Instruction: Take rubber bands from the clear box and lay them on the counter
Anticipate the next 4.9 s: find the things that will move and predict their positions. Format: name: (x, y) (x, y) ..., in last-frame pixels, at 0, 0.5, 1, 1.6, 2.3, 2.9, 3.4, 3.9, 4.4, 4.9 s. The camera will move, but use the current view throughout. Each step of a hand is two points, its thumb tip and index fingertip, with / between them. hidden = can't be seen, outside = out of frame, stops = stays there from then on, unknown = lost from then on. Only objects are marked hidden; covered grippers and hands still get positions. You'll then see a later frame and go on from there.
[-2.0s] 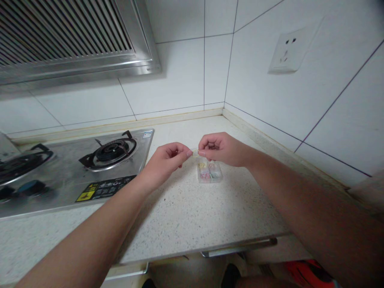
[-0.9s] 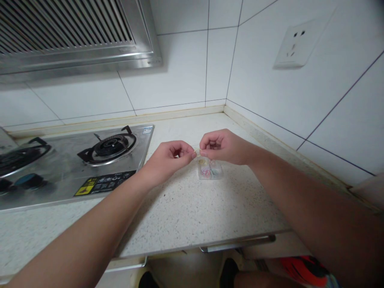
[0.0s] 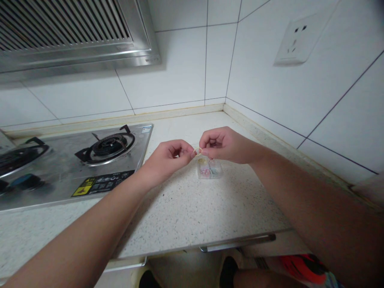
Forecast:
left hand: (197, 155)/(193, 158) (199, 157)/(193, 158) (201, 159)/(193, 160) (199, 157)/(194, 159) (197, 151)/(195, 154) (200, 149)/(192, 161) (197, 146)/(191, 161) (197, 154)/(194, 161) (194, 148)/(192, 157) (194, 146)/(191, 155)

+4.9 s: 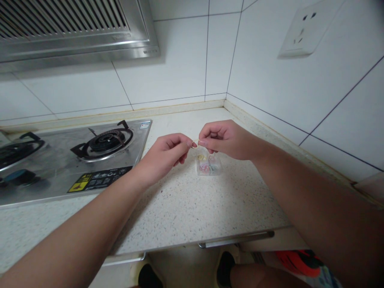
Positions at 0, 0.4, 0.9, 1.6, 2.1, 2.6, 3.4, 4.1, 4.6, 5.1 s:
left hand: (194, 142)/(191, 151) (195, 145)/(192, 154) (195, 144)/(192, 154) (194, 143)/(192, 151) (194, 144)/(192, 152) (194, 144)/(192, 152) (196, 144)/(190, 155) (201, 148)/(193, 151) stops
right hand: (198, 144)/(202, 147) (198, 143)/(202, 147) (199, 143)/(201, 146) (199, 146)/(202, 149) (199, 146)/(202, 149) (198, 147)/(202, 150) (199, 148)/(201, 150) (199, 147)/(203, 149) (198, 153)/(204, 149) (200, 147)/(203, 149)

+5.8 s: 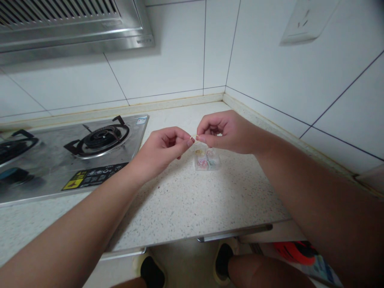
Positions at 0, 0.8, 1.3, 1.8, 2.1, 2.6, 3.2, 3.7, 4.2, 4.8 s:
yellow rubber band: (194, 138) (198, 134) (200, 150) hidden hidden hidden hidden hidden hidden hidden
pink rubber band: hidden hidden hidden hidden (143, 154) (143, 154) (143, 154) (144, 152) (164, 135) (184, 141)
left hand: (196, 142)/(192, 145) (187, 150)/(187, 151) (182, 148)/(179, 154) (173, 141)/(171, 145) (149, 131)/(146, 133) (150, 139)/(148, 141) (142, 150)/(143, 149) (141, 152)/(141, 152) (162, 135)/(161, 136) (185, 138)/(182, 140)
right hand: (198, 140)/(201, 142) (199, 135)/(206, 135) (205, 146)/(205, 147) (208, 142)/(207, 146) (209, 138)/(208, 140) (212, 134)/(212, 136) (212, 134)/(212, 137) (212, 135)/(213, 138) (211, 136)/(212, 138) (194, 147)/(195, 146)

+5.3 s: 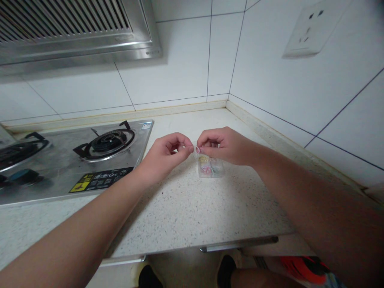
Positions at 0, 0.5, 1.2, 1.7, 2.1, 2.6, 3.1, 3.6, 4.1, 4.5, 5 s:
left hand: (195, 149)/(192, 149) (194, 150)/(191, 149) (194, 148)/(192, 149) (199, 154)/(192, 153) (198, 151)/(193, 151) (198, 148)/(195, 151) (198, 146)/(195, 149) (198, 147)/(193, 149) (199, 151)/(192, 151) (201, 154)/(192, 154) (200, 154)/(192, 154)

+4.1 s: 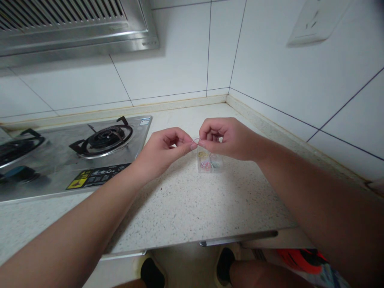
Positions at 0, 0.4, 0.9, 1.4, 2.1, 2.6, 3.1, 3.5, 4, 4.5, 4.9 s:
pink rubber band: (197, 142) (197, 143) (197, 141) (198, 141) (204, 137) (204, 138) (203, 140) (200, 143) (199, 144) (196, 141) (194, 139)
left hand: (198, 145)/(191, 146) (200, 148)/(191, 149) (200, 149)/(191, 149) (200, 148)/(191, 149) (198, 147)/(191, 150) (198, 147)/(192, 150) (198, 147)/(192, 150) (200, 149)/(196, 148) (204, 152)/(195, 149) (198, 143)/(192, 144) (195, 139)/(190, 143)

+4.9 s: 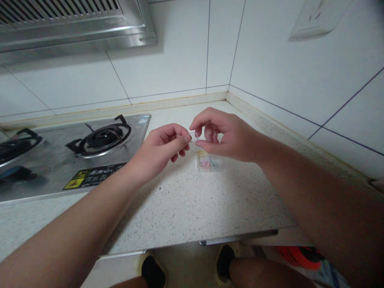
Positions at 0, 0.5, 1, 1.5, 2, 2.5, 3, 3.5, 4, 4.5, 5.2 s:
pink rubber band: (193, 138) (193, 137) (193, 135) (194, 135) (195, 136) (194, 136) (194, 136) (194, 136) (196, 136) (202, 149) (202, 154)
left hand: (194, 137)/(189, 142) (193, 135)/(188, 141) (195, 137)/(191, 135) (195, 141)/(192, 139) (196, 141)/(190, 141) (198, 141)/(190, 142) (197, 142)/(191, 142) (196, 139)/(192, 142) (195, 140)/(193, 144) (191, 143)/(190, 145) (177, 142)/(178, 143)
right hand: (201, 145)/(194, 133) (198, 141)/(193, 137) (197, 135)/(194, 134) (195, 136)/(196, 135) (193, 142)/(201, 139) (194, 141)/(203, 138) (196, 138)/(202, 139) (197, 137)/(200, 141) (199, 136)/(200, 141) (204, 147)/(206, 151) (206, 151)/(209, 155)

